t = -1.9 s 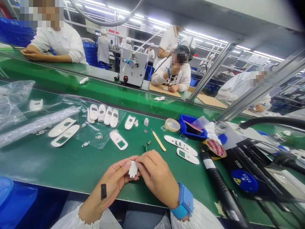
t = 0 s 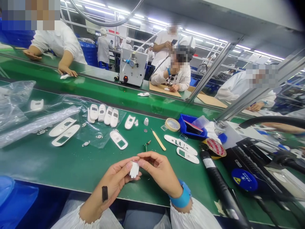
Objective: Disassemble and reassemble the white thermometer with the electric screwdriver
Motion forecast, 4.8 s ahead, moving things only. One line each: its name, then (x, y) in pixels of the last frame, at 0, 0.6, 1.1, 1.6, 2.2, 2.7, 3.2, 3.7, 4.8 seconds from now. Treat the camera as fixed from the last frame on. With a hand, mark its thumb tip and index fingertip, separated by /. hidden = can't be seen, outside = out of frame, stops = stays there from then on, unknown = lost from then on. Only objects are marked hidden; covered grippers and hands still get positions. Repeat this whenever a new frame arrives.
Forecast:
small white-backed LCD display module: (134, 169) (135, 171) (135, 172) (135, 171) (133, 171) (132, 171) (131, 166) (132, 161) hidden
green circuit board with sensor probe: (145, 147) (145, 147) (145, 147) (145, 147) (145, 147) (145, 147) (145, 147) (149, 154) (139, 161)
left hand: (134, 162)/(140, 158) (135, 163)/(141, 159) (135, 165)/(141, 161) (133, 163)/(141, 159) (133, 164)/(142, 159) (132, 162)/(140, 158) (129, 160)/(135, 154) (128, 158)/(133, 152) (134, 158)/(136, 152)
right hand: (139, 161)/(137, 157) (139, 162)/(138, 159) (138, 164)/(139, 160) (140, 164)/(139, 159) (136, 163)/(137, 159) (138, 164)/(135, 158) (150, 161)/(150, 154) (152, 156)/(152, 159) (150, 176)/(144, 166)

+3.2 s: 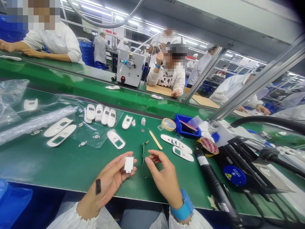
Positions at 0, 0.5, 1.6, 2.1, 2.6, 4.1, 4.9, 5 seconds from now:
small white-backed LCD display module: (129, 164) (130, 160) hidden hidden hidden hidden (147, 163) (147, 163)
green circuit board with sensor probe: (143, 153) (146, 152) (136, 159) (135, 160) (135, 162) (149, 159) stops
left hand: (126, 158)/(132, 153) (126, 157)/(130, 151) (131, 156)/(134, 151) (129, 156)/(131, 149) (130, 158)/(131, 150) (145, 166)/(151, 153) (149, 159)/(148, 156) (149, 159)/(148, 156)
right hand: (147, 159)/(147, 153) (149, 155)/(149, 158) (147, 173)/(141, 163) (145, 175)/(139, 167) (143, 179)/(139, 170) (152, 166)/(150, 162) (153, 162)/(152, 160) (153, 162)/(151, 160)

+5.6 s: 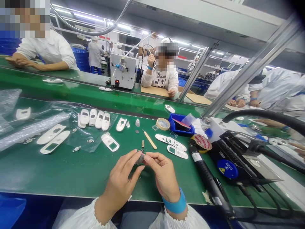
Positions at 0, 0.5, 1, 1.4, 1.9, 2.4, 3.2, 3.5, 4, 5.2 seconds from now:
green circuit board with sensor probe: (143, 157) (141, 157) (132, 169) (136, 169) (140, 173) (130, 165) (127, 163) (128, 164) (129, 163) (130, 166)
black electric screwdriver: (207, 178) (207, 178) (207, 178) (207, 178) (207, 178) (205, 173) (262, 165) (209, 142) (183, 141) (215, 162)
left hand: (138, 170)/(141, 154) (137, 166)/(142, 153) (133, 159)/(137, 157) (136, 161)/(139, 160) (140, 163)/(142, 160) (131, 158)/(133, 154) (129, 155)/(132, 153) (129, 157)/(133, 155) stops
right hand: (146, 156)/(144, 154) (144, 157)/(142, 155) (163, 166)/(158, 165) (191, 174)/(186, 169) (148, 167)/(146, 164) (215, 175)/(208, 163) (269, 173)/(280, 142) (226, 147)/(197, 121) (191, 142)/(175, 124) (256, 182)/(192, 135)

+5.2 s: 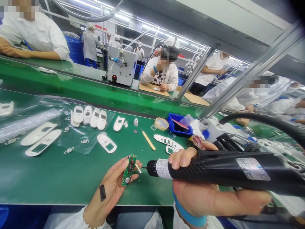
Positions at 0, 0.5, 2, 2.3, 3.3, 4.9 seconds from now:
green circuit board with sensor probe: (129, 170) (127, 170) (129, 170) (129, 170) (130, 171) (133, 175)
black electric screwdriver: (222, 170) (217, 168) (214, 169) (207, 168) (219, 171) hidden
left hand: (129, 162)/(133, 157) (127, 161)/(130, 158) (129, 161)/(132, 159) (129, 161)/(134, 158) (129, 162)/(134, 159) (134, 165)/(137, 163)
right hand: (282, 204)/(203, 143) (279, 199)/(204, 145) (270, 196)/(197, 144) (252, 193)/(191, 145) (277, 200)/(204, 146) unknown

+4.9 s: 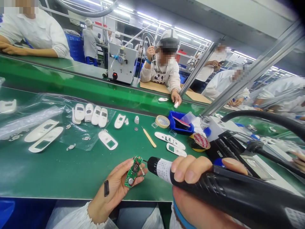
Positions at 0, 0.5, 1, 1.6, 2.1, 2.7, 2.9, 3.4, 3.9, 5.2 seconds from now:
green circuit board with sensor probe: (133, 172) (134, 172) (134, 171) (127, 165) (126, 165) (129, 168) (130, 168) (131, 168) (137, 170) (140, 172)
black electric screwdriver: hidden hidden hidden (184, 142) (220, 167) (231, 184) (230, 183) (229, 185) (227, 190) (222, 201)
left hand: (134, 162)/(138, 160) (135, 163)/(137, 160) (136, 162)/(138, 158) (127, 156)/(132, 153) (132, 158)/(133, 153) (140, 163)/(137, 155) (142, 163)/(138, 156) (140, 159)/(139, 155) (146, 166)/(146, 161) (148, 170)/(147, 166)

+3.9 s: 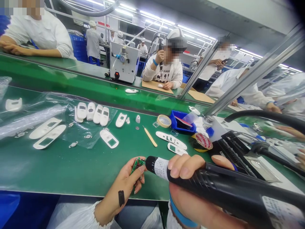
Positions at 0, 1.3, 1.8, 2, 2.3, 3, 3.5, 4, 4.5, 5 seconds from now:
green circuit board with sensor probe: (137, 168) (140, 170) (140, 171) (144, 171) (139, 173) (141, 170) (141, 174) (125, 174) (118, 166) (133, 155)
black electric screwdriver: (226, 190) (221, 201) (227, 208) (245, 211) (287, 206) (218, 193) (209, 183) stops
left hand: (146, 164)/(146, 160) (148, 169)/(147, 165) (149, 170)/(147, 164) (152, 170)/(150, 162) (142, 159)/(147, 157) (143, 159)/(147, 156) (141, 159)/(146, 158) (129, 159)/(136, 160) (122, 149)/(131, 148) (136, 167)/(134, 147)
right hand: (261, 213)/(209, 161) (219, 191)/(213, 176) (248, 219)/(213, 186) (274, 209)/(253, 181) outside (224, 198)/(208, 190) (173, 184)/(170, 171) (138, 151)/(137, 155) (129, 151)/(127, 150) (138, 151)/(137, 148)

